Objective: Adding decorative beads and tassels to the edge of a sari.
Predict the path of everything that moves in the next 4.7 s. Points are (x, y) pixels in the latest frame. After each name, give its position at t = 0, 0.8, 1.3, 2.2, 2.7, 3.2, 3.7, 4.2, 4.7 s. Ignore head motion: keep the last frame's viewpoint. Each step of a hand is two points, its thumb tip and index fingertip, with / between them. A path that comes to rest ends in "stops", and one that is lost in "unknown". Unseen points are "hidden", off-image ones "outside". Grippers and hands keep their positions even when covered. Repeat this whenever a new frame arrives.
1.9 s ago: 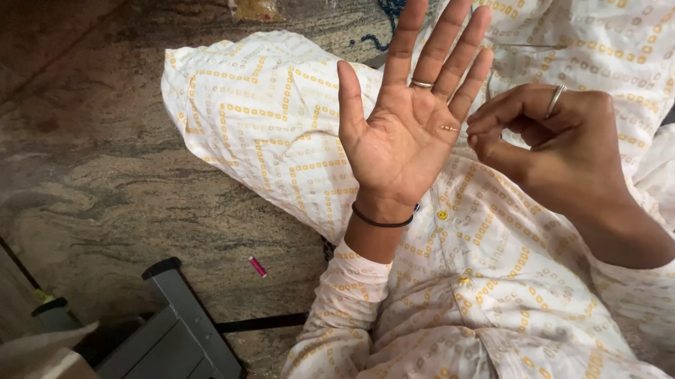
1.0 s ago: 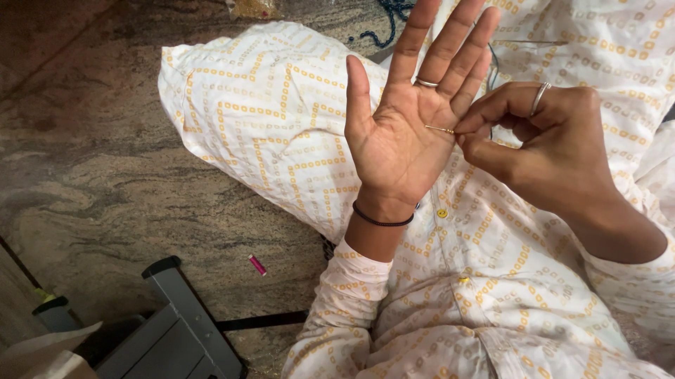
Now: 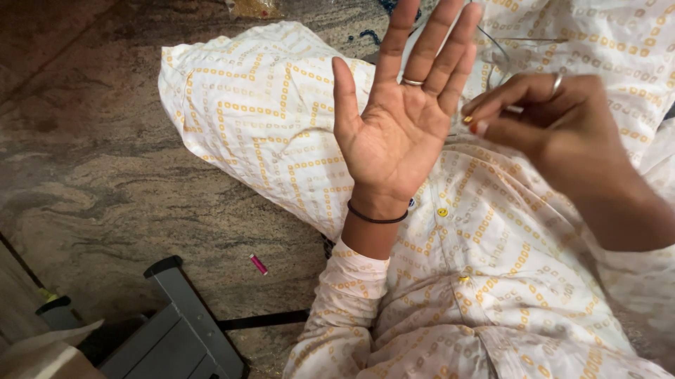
threaded needle: (468, 120) (536, 63) (536, 9) (362, 44) (364, 40) (396, 0) (376, 81) (382, 78) (380, 64)
left hand: (334, 52)/outside (437, 145)/(451, 143) (469, 147)/(465, 151) (337, 48)/(344, 30) (338, 48)/(338, 23) (240, 31)/outside (224, 26)/outside (234, 28)/outside (235, 11)/outside
right hand: (479, 126)/(476, 116) (544, 76)/(550, 66) (548, 26)/(554, 9) (397, 63)/(397, 58) (398, 54)/(398, 49) (418, 17)/outside (410, 94)/(407, 79) (409, 90)/(409, 82) (409, 76)/(409, 65)

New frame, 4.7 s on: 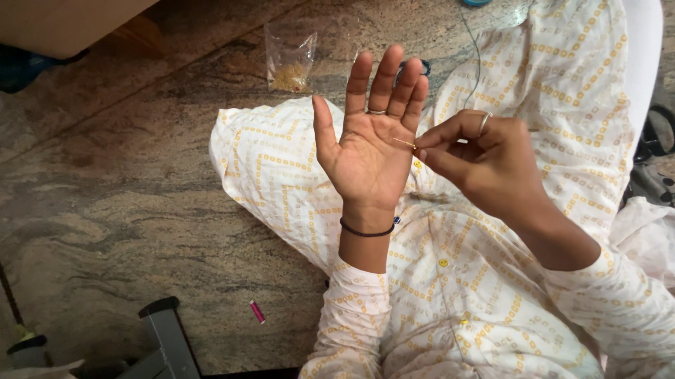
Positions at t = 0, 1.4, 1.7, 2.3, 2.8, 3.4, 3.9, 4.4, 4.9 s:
threaded needle: (406, 143) (559, 77) (554, 76) (551, 73) (475, 84) (466, 85) (470, 71) (444, 101) (444, 101)
blue teardrop bead: hidden hidden hidden hidden (462, 66) (450, 68) (465, 62) (435, 93) (435, 95)
left hand: (314, 98)/(368, 72) (408, 73)/(405, 72) (416, 74)/(414, 72) (420, 65)/(416, 67) (450, 76)/(468, 67) (435, 79)/(457, 67) (435, 74)/(458, 52) (335, 48)/(397, 1) (344, 53)/(407, 6)
right hand: (427, 154)/(427, 147) (568, 87)/(572, 79) (564, 87)/(568, 77) (559, 83)/(561, 76) (492, 103)/(495, 94) (483, 102)/(488, 97) (481, 85)/(484, 75) (458, 114)/(461, 106) (455, 114)/(457, 106)

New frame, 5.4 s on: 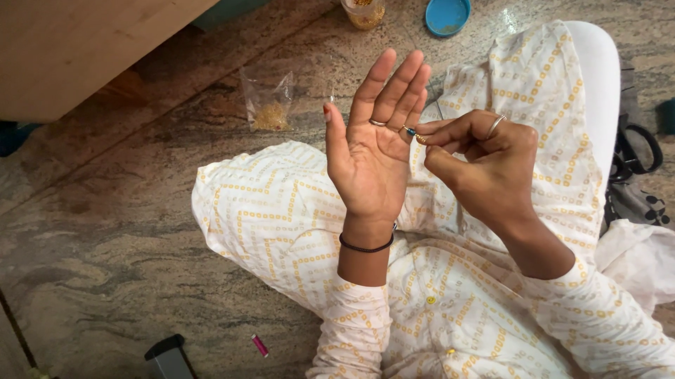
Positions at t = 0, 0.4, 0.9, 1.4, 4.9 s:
blue teardrop bead: (410, 132) (409, 132) (406, 126) (408, 128) (312, 10)
left hand: (324, 107)/(389, 65) (326, 108)/(393, 71) (329, 102)/(400, 75) (334, 102)/(403, 74) (311, 31)/(317, 49)
right hand: (431, 148)/(433, 142) (432, 151)/(429, 143) (430, 143)/(428, 136) (431, 144)/(432, 140) outside

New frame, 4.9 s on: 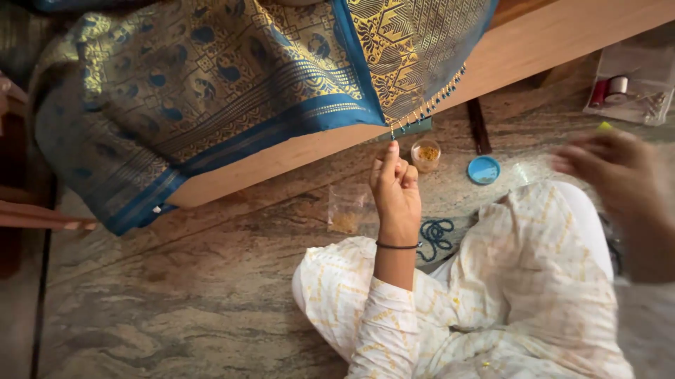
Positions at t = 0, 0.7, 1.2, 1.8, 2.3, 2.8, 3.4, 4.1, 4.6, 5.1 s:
blue teardrop bead: (393, 138) (401, 130) (407, 124) (396, 136) stops
left hand: (391, 147)/(391, 156) (390, 151)/(390, 139) (404, 143)/(404, 132) (400, 152)/(400, 143) (389, 164)/(390, 152) (388, 162)/(390, 145) stops
right hand: (575, 155)/(574, 156) (411, 154)/(411, 149) (418, 148)/(418, 141) (416, 152)/(419, 149) (402, 162)/(403, 157) (406, 157)/(405, 152) stops

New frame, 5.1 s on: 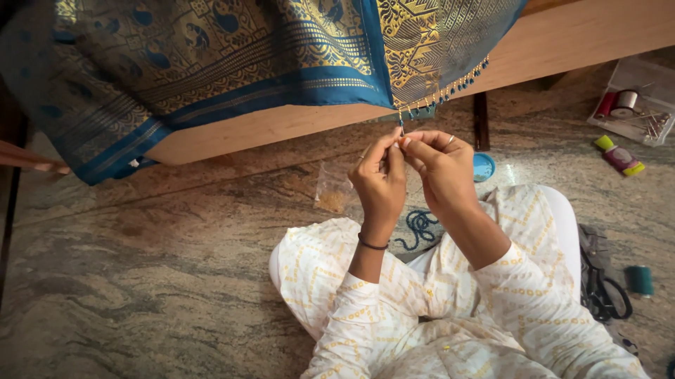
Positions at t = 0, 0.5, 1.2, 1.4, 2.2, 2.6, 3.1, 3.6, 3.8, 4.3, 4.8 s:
right hand: (410, 141)/(409, 137) (409, 137)/(407, 132) (409, 138)/(407, 135) (409, 137)/(407, 134) (410, 141)/(410, 137) (411, 139)/(410, 137) (410, 138)/(410, 136) (412, 134)/(412, 130) (414, 132)/(427, 128) stops

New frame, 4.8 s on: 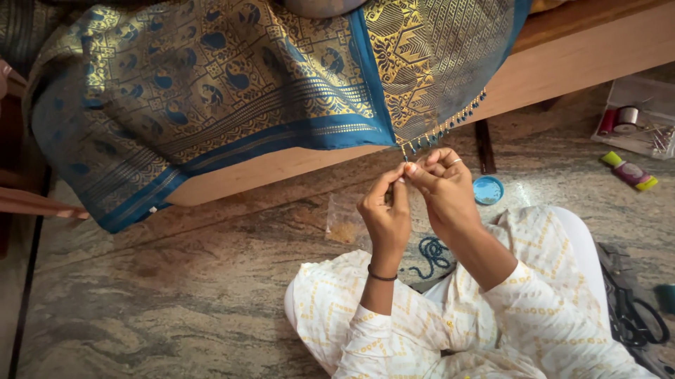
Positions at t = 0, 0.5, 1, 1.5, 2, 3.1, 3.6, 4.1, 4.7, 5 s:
threaded needle: (406, 159) (408, 161) (410, 161) (408, 164) hidden hidden (532, 299) stops
blue and gold sari: (264, 92) (261, 92) (263, 89) (266, 92) (268, 91) (279, 81) (274, 76) (275, 76) (276, 78) (274, 83)
left hand: (398, 180)/(403, 168) (400, 155)/(403, 151) (404, 155)/(407, 153) (401, 153)/(408, 150) (408, 153)/(411, 151) (421, 145)/(422, 144) (422, 145)/(425, 144) (417, 148)/(425, 141) (415, 148)/(426, 141) (412, 155)/(423, 147)
right hand: (415, 166)/(431, 160) (414, 167)/(432, 160) (415, 167)/(433, 160) (413, 176)/(429, 160) (422, 158)/(431, 145) (422, 129)/(421, 130) (430, 133)/(427, 132) (424, 133)/(424, 138) (424, 139)/(423, 142) (422, 144)/(421, 146)

